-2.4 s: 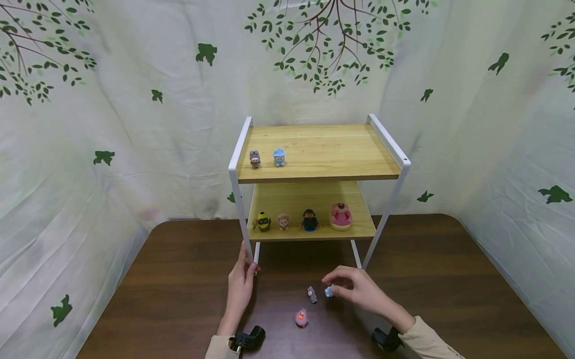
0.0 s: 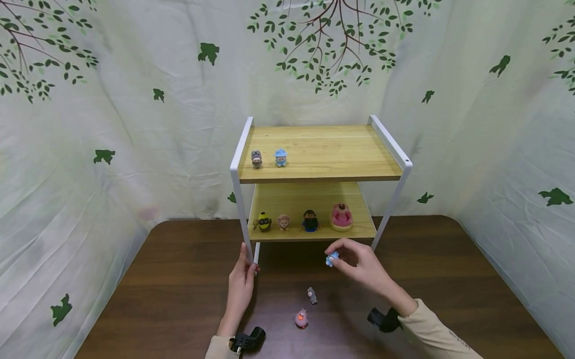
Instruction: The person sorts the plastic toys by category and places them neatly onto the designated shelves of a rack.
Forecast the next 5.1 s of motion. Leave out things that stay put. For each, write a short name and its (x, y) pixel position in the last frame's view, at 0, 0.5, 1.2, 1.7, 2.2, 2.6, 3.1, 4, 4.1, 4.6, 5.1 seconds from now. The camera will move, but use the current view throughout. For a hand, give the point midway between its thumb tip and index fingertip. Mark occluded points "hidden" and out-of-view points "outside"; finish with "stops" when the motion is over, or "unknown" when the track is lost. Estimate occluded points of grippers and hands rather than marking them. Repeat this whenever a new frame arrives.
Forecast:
small blue and white figurine: (332, 259) (333, 246) (334, 232) (332, 223) (330, 213) (328, 207) (325, 197) (322, 175) (322, 171) (317, 159) (315, 155)
right hand: (320, 257) (323, 243) (323, 229) (322, 221) (319, 210) (318, 205) (315, 195) (314, 173) (313, 169) (307, 157) (305, 151)

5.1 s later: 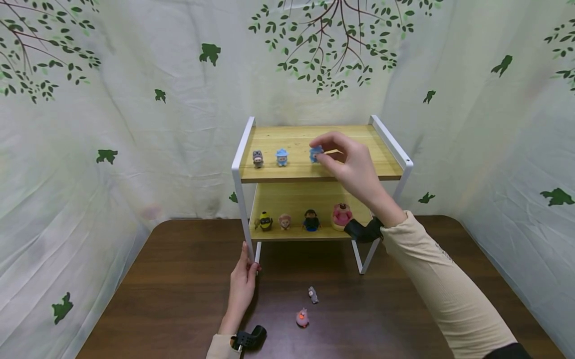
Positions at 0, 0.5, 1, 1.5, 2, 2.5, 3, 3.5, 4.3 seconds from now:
right hand: (306, 151) (305, 150) (303, 153) (301, 153) (303, 153) (310, 150) (321, 158) (324, 169) (323, 189)

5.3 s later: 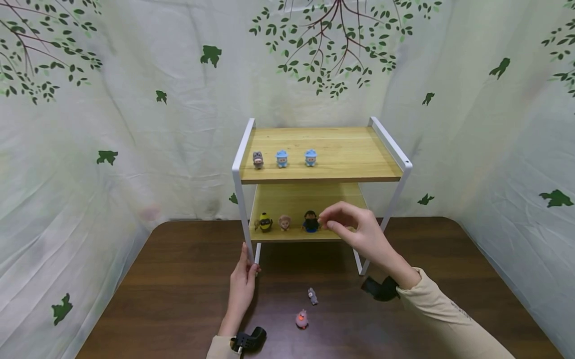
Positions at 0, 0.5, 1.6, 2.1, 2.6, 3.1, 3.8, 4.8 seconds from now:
right hand: (315, 222) (312, 237) (309, 265) (309, 273) (309, 278) (308, 287) (302, 293) (304, 295)

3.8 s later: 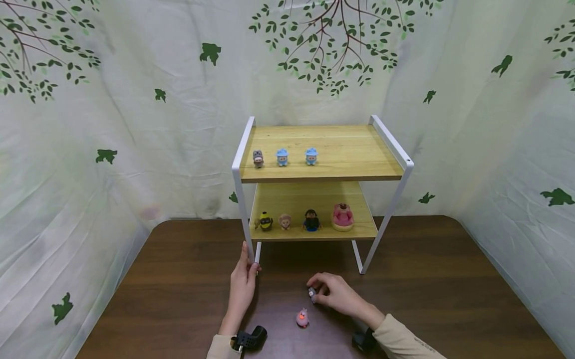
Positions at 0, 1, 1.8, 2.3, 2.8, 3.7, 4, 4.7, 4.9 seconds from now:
small gray and white figurine: (313, 295) (314, 293) (316, 286) (319, 281) (323, 276) (331, 255) (334, 248) (337, 231) (339, 225)
right hand: (302, 292) (305, 294) (307, 288) (311, 282) (312, 276) (320, 255) (323, 247) (327, 231) (328, 225)

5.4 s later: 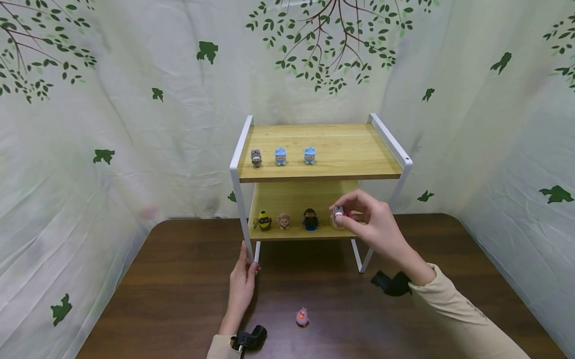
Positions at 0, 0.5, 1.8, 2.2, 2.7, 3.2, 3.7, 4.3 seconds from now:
small gray and white figurine: (339, 214) (341, 204) (344, 173) (344, 165) (344, 155) (342, 152) stops
right hand: (328, 215) (332, 204) (335, 173) (335, 164) (335, 153) (333, 150) stops

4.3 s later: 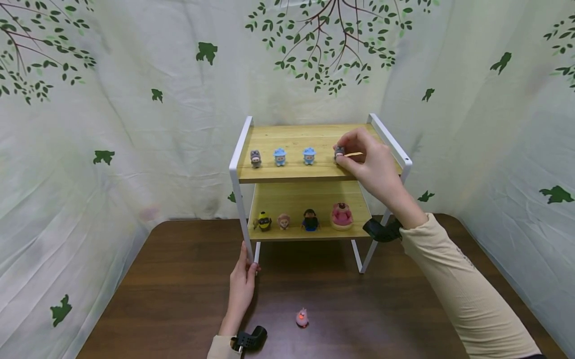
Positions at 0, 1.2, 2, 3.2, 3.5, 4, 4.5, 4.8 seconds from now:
right hand: (330, 152) (348, 156) (347, 181) (323, 229) (318, 240) (312, 260) (306, 277) (303, 288)

